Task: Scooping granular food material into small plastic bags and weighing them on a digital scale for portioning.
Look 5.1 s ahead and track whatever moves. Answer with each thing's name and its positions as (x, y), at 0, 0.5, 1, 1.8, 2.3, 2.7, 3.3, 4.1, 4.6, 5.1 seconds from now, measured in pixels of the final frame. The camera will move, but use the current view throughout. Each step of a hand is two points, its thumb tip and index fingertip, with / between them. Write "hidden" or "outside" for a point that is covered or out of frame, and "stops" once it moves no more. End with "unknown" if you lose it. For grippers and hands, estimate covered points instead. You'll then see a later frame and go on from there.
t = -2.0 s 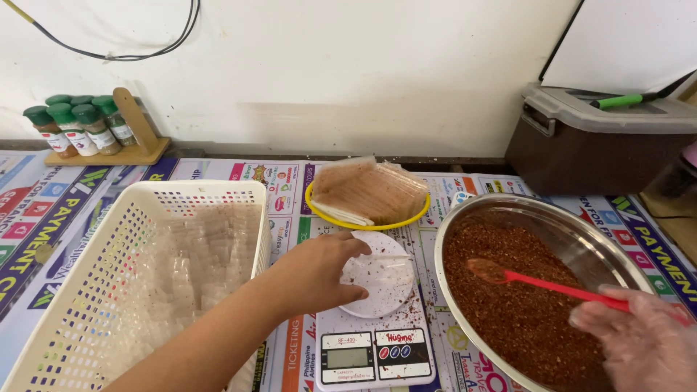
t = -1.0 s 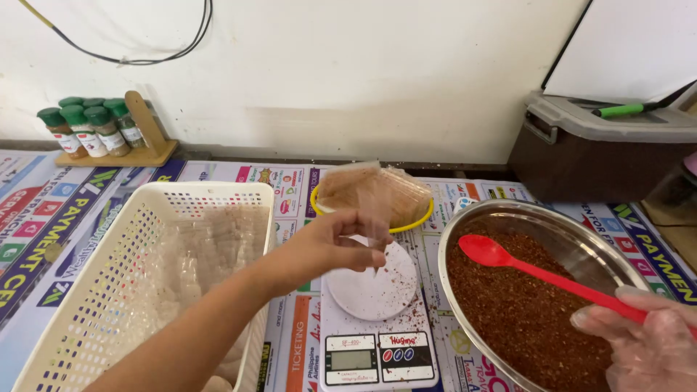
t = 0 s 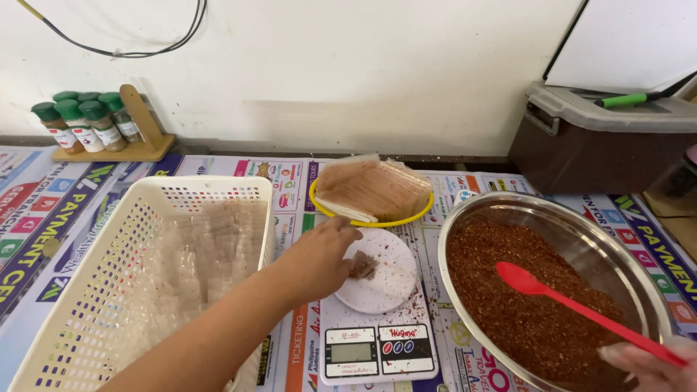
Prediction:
red plastic spoon: (523, 323) (509, 345) (483, 327) (460, 315) (564, 278) (561, 286) (518, 285) (515, 336) (508, 329) (458, 303)
left hand: (348, 261)/(361, 234) (348, 268)/(362, 245) (347, 274)/(365, 248) (358, 305)/(381, 264) (359, 294)/(366, 265) (360, 291)/(362, 264) (358, 292)/(368, 260) (341, 258)/(354, 241) (344, 255)/(353, 243) (360, 280)/(370, 261)

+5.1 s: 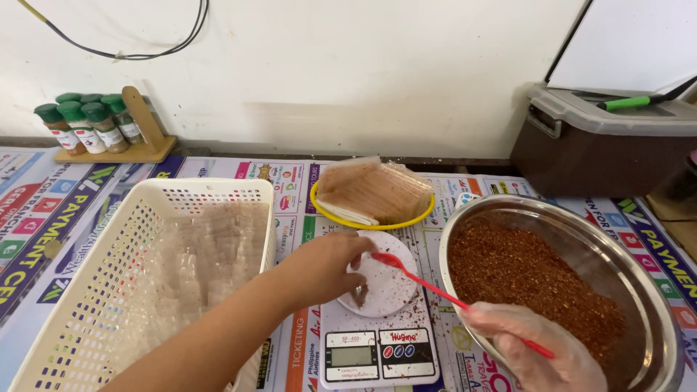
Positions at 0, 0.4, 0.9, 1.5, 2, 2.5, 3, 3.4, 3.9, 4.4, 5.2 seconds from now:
red plastic spoon: (460, 304) (560, 284) (544, 290) (546, 296) stops
small clear plastic bag: (370, 274) (369, 259) (366, 257) (198, 273) (201, 282) (180, 268) (162, 266) (202, 252) (172, 250) (190, 277) hidden
left hand: (361, 280)/(371, 261) (356, 260)/(357, 264) (351, 254)/(354, 261) (180, 272)/(179, 289) (182, 290)/(184, 302) (152, 280)/(168, 290) (130, 270)/(150, 282) (166, 259)/(182, 271) (138, 251)/(155, 262) (157, 272)/(168, 282) (190, 283)/(204, 253)
right hand: (505, 343)/(476, 314) (607, 317)/(581, 292) (582, 305)/(563, 292) (581, 309)/(560, 298) stops

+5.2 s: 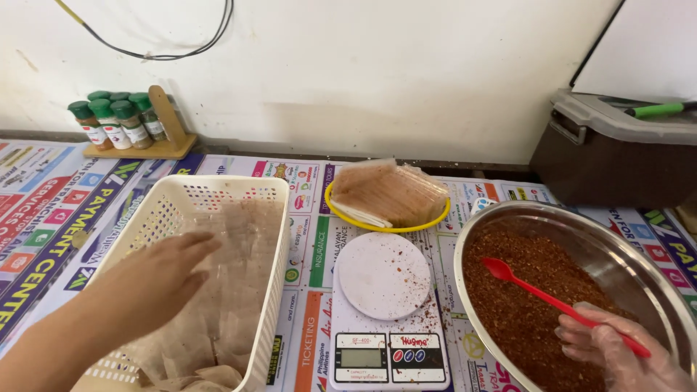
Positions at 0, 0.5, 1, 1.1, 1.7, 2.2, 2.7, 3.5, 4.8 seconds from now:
red plastic spoon: (562, 306) (559, 304) (559, 305) (558, 304) (560, 303) (556, 302) (555, 304) (572, 306) (487, 294)
small clear plastic bag: hidden hidden hidden hidden hidden (387, 181) (403, 191) (404, 224) (414, 269)
left hand: (205, 277)/(219, 248) (222, 318)/(215, 256) (325, 192)/(332, 181) (350, 189)/(350, 201) (365, 203)/(367, 210) (374, 184)/(369, 189) (391, 205)/(391, 199) (391, 229)/(386, 241) (405, 298)/(410, 255)
right hand: (600, 324)/(578, 309) (595, 321)/(572, 308) (589, 318)/(579, 301) (587, 316)/(576, 301) (590, 316)/(573, 299) (589, 317)/(574, 300) (586, 317)/(571, 303) (596, 314)/(589, 304) (535, 312)/(521, 296)

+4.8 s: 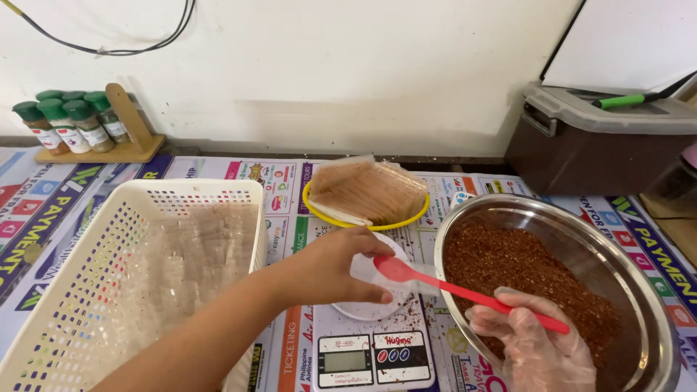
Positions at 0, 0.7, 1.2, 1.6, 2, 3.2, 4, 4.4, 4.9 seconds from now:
red plastic spoon: (470, 295) (464, 310) (500, 312) (493, 311) (502, 311) (547, 297) (594, 328) (576, 319) (584, 347)
small clear plastic bag: (397, 273) (403, 294) (405, 288) (399, 288) (399, 291) (394, 276) stops
left hand: (388, 304)/(392, 258) (388, 322)/(402, 284) (397, 312)/(387, 299) (388, 324)/(386, 296) (383, 316)/(400, 275) (380, 306)/(390, 267) (389, 309)/(391, 270) (385, 304)/(390, 265) (378, 302)/(387, 265)
right hand: (519, 311)/(504, 295) (514, 322)/(495, 308) (560, 330)/(533, 305) (551, 327)/(524, 308) (559, 319)/(535, 314) (586, 299)/(555, 295) (626, 330)/(605, 320) (621, 318)/(595, 319) (620, 334)/(595, 337)

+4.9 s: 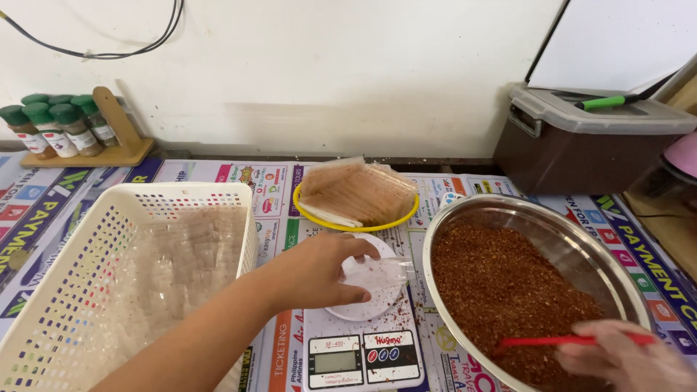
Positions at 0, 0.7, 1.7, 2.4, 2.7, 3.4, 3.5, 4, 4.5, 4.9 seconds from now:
red plastic spoon: (568, 340) (546, 283) (593, 320) (559, 322) (594, 290) (559, 289) (562, 288) (603, 311) (564, 291) (574, 291)
small clear plastic bag: (380, 272) (379, 271) (370, 270) stops
left hand: (367, 299)/(376, 263) (368, 300)/(373, 262) (360, 297)/(365, 260) stops
right hand: (603, 327)/(579, 330) (578, 284)/(555, 279) (613, 307)/(608, 313) (598, 312)/(579, 312) (628, 277)/(604, 284) (627, 297)/(577, 286) (620, 292)/(584, 286) (639, 295)/(616, 299) (618, 298)/(583, 289) (633, 296)/(599, 288)

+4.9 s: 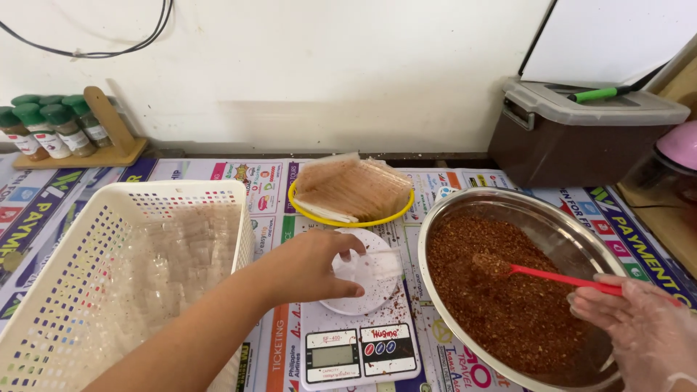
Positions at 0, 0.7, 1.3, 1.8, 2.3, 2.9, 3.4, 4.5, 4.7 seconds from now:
red plastic spoon: (572, 281) (509, 269) (459, 265) (452, 270) (445, 275) (453, 258) (450, 267) (460, 269) (451, 286)
small clear plastic bag: (368, 265) (375, 270) (366, 260) (365, 259) (370, 268) (367, 264) (364, 260) (372, 263) (374, 281)
left hand: (360, 294)/(362, 256) (363, 297)/(366, 259) (347, 288)/(355, 254) (332, 280)/(355, 247) (332, 287)/(359, 250) (344, 289)/(363, 252) (342, 290)/(359, 254) (365, 294)/(370, 278) (360, 308)/(376, 284)
right hand: (630, 285)/(596, 278) (561, 266)/(537, 263) (491, 274)/(473, 264) (485, 269)/(470, 261) (470, 267)/(457, 263) (478, 242)/(470, 241) (483, 275)/(460, 267) (516, 273)/(484, 265) (501, 282)/(473, 285)

